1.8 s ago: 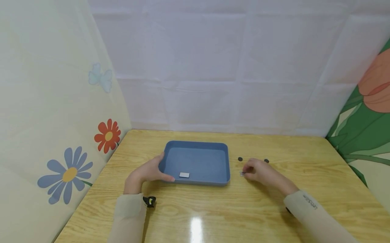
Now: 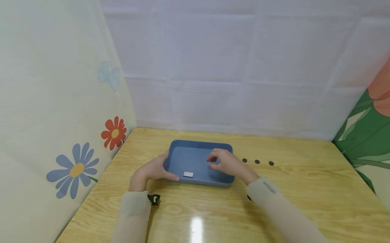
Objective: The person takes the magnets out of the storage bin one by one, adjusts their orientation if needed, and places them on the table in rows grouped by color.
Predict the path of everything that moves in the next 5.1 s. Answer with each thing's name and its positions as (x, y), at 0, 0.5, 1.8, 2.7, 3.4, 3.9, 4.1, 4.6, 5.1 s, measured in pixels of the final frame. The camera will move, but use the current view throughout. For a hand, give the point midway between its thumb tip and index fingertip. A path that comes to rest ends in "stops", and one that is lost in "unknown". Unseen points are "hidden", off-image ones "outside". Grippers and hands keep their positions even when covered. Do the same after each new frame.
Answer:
silver rectangular magnet: (188, 174) (188, 174) (188, 174) (190, 166) (211, 161) (232, 159) (245, 160) (272, 164) (272, 171)
right hand: (201, 165) (191, 167) (183, 176) (186, 169) (207, 164) (229, 163) (241, 163) (267, 168) (267, 174)

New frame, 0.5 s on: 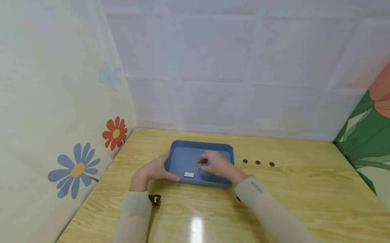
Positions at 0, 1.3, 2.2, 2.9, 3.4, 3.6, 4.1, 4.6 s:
silver rectangular magnet: (190, 175) (189, 174) (191, 167) (212, 162) (233, 160) (246, 161) (273, 165) (272, 172)
right hand: (191, 167) (183, 176) (186, 169) (207, 164) (230, 164) (242, 163) (267, 168) (268, 175)

